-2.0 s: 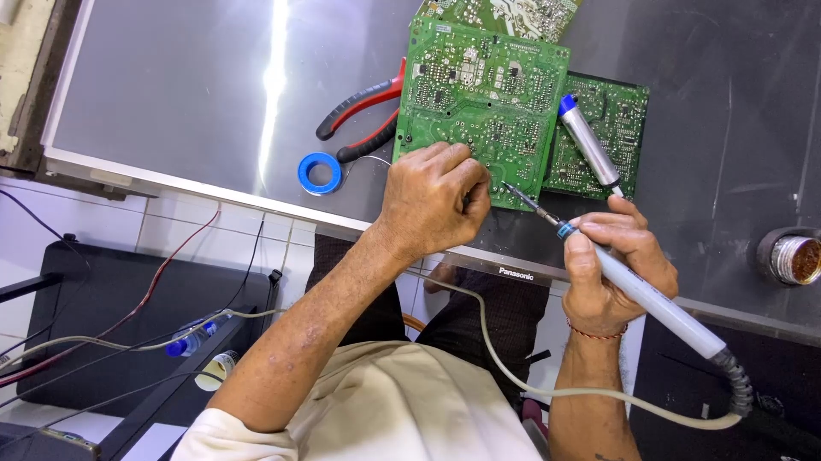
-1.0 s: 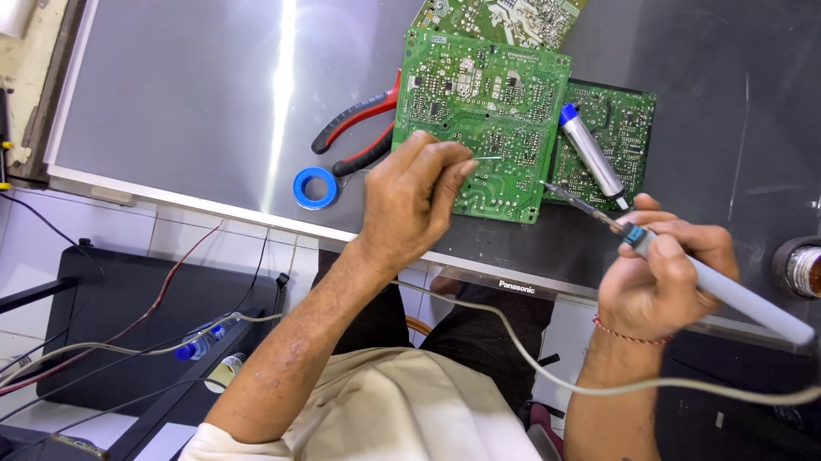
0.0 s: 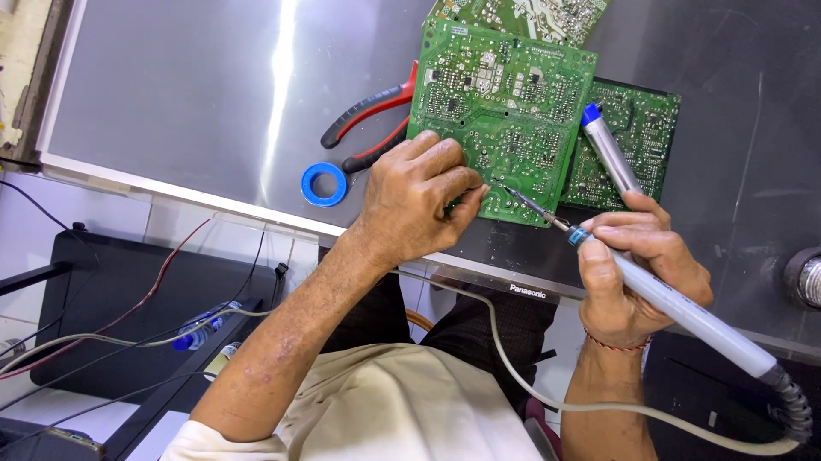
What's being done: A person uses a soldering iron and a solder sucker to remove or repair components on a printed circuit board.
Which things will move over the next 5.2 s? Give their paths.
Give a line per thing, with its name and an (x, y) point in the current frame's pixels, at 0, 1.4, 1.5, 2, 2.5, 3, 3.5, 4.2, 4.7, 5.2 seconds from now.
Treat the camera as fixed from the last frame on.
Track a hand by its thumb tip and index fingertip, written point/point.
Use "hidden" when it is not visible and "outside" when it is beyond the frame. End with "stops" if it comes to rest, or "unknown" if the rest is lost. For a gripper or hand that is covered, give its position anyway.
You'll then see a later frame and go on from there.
right hand: (596, 238)/(605, 242) (582, 231)/(587, 234) (582, 230)/(587, 233) (581, 234)/(588, 236) (579, 235)/(587, 234) (582, 231)/(587, 234) (582, 234)/(588, 233) (588, 235)/(597, 234) (590, 231)/(597, 228) (585, 229)/(594, 227)

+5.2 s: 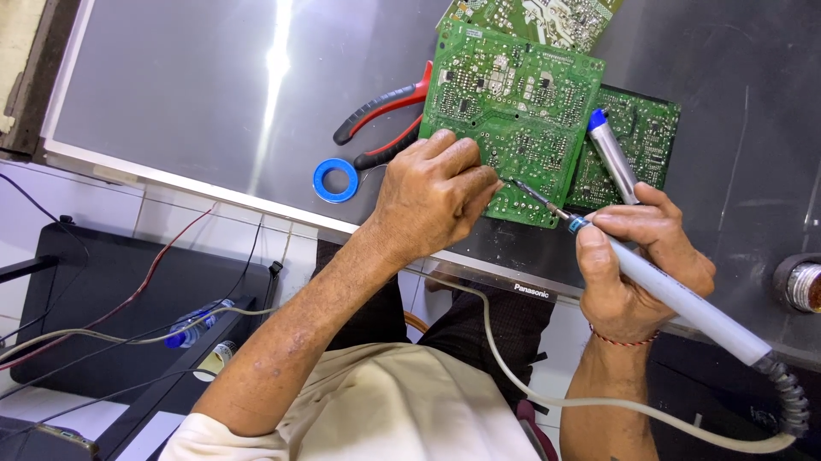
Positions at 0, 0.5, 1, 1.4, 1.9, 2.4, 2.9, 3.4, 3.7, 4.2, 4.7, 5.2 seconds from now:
soldering iron with light blue handle: (640, 270) (638, 270) (639, 269) (638, 270) (637, 269) (640, 268) (640, 268) (638, 268) (654, 280) (660, 275) (648, 280) (636, 274)
thin silver solder wire: (505, 182) (506, 182) (507, 183) (507, 183) (507, 183) (506, 182) (505, 181) (503, 180) (506, 179) (374, 178) (436, 171) (497, 165)
left hand: (499, 176)/(482, 183) (500, 176)/(485, 180) (503, 178)/(484, 180) (503, 179)/(483, 181) (503, 179)/(486, 181) (502, 178)/(487, 182) (499, 178)/(485, 182) (495, 174)/(483, 180) (502, 172)/(491, 167) (476, 158)/(481, 162) (467, 145)/(474, 120) (490, 163)/(474, 159)
right hand: (596, 228)/(603, 227) (594, 227)/(601, 227) (594, 227)/(600, 227) (594, 226)/(601, 226) (593, 227)/(600, 227) (593, 225)/(600, 224) (590, 225)/(598, 222) (590, 225)/(600, 224) (610, 236)/(620, 234) (630, 242)/(641, 243) (614, 247)/(628, 247) (604, 241)/(616, 242)

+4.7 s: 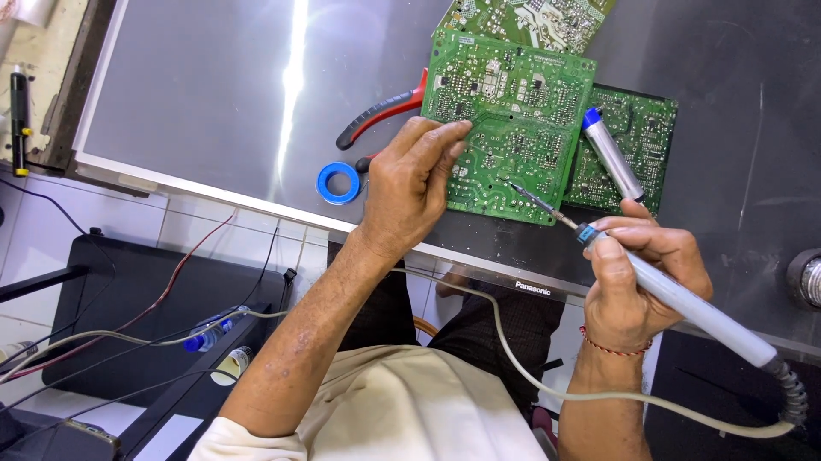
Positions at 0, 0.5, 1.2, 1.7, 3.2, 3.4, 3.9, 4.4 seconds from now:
soldering iron with light blue handle: (643, 271) (630, 266) (631, 258) (624, 255) stops
thin silver solder wire: (432, 171) (490, 163) (486, 178) stops
left hand: (461, 145)/(467, 121) (483, 162)/(469, 159) (472, 177)/(469, 182) (474, 176)/(468, 182) (479, 176)/(471, 183) stops
right hand: (608, 240)/(622, 240) (598, 235)/(610, 235) (604, 227)/(612, 234) (595, 222)/(603, 230) stops

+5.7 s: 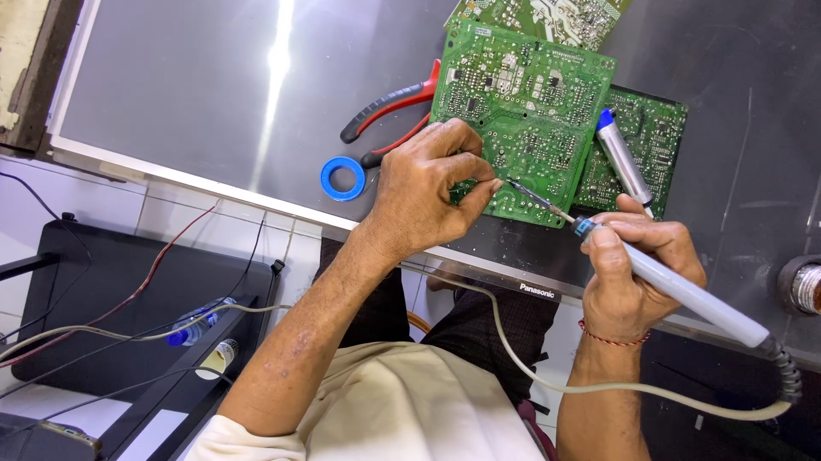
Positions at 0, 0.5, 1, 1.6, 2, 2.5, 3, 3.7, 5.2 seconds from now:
soldering iron with light blue handle: (638, 261) (639, 261) (642, 261) (654, 252) (656, 252) (656, 255) (655, 255) (653, 254) (648, 256)
right hand: (608, 229)/(617, 234) (606, 227)/(617, 233) (603, 227)/(615, 232) (591, 208)/(604, 214) (592, 208)/(604, 214) (593, 212)/(605, 217) stops

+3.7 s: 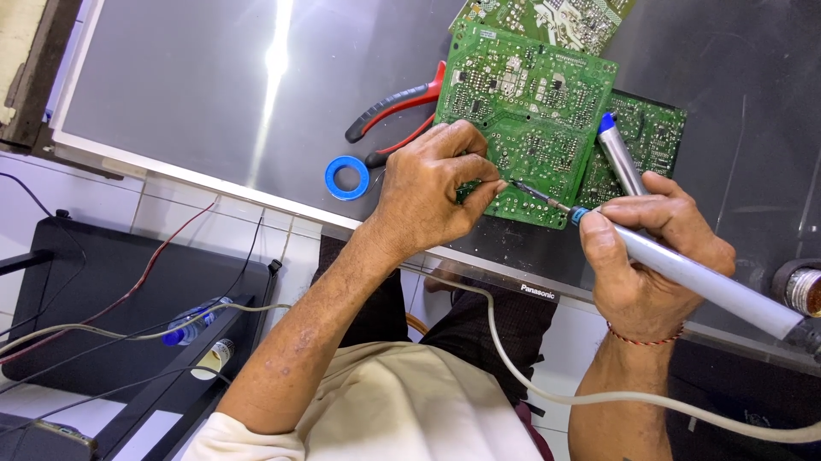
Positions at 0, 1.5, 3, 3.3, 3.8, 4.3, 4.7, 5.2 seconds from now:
right hand: (597, 213)/(607, 219) (595, 217)/(608, 221) (611, 219)/(625, 221) (603, 216)/(615, 218) stops

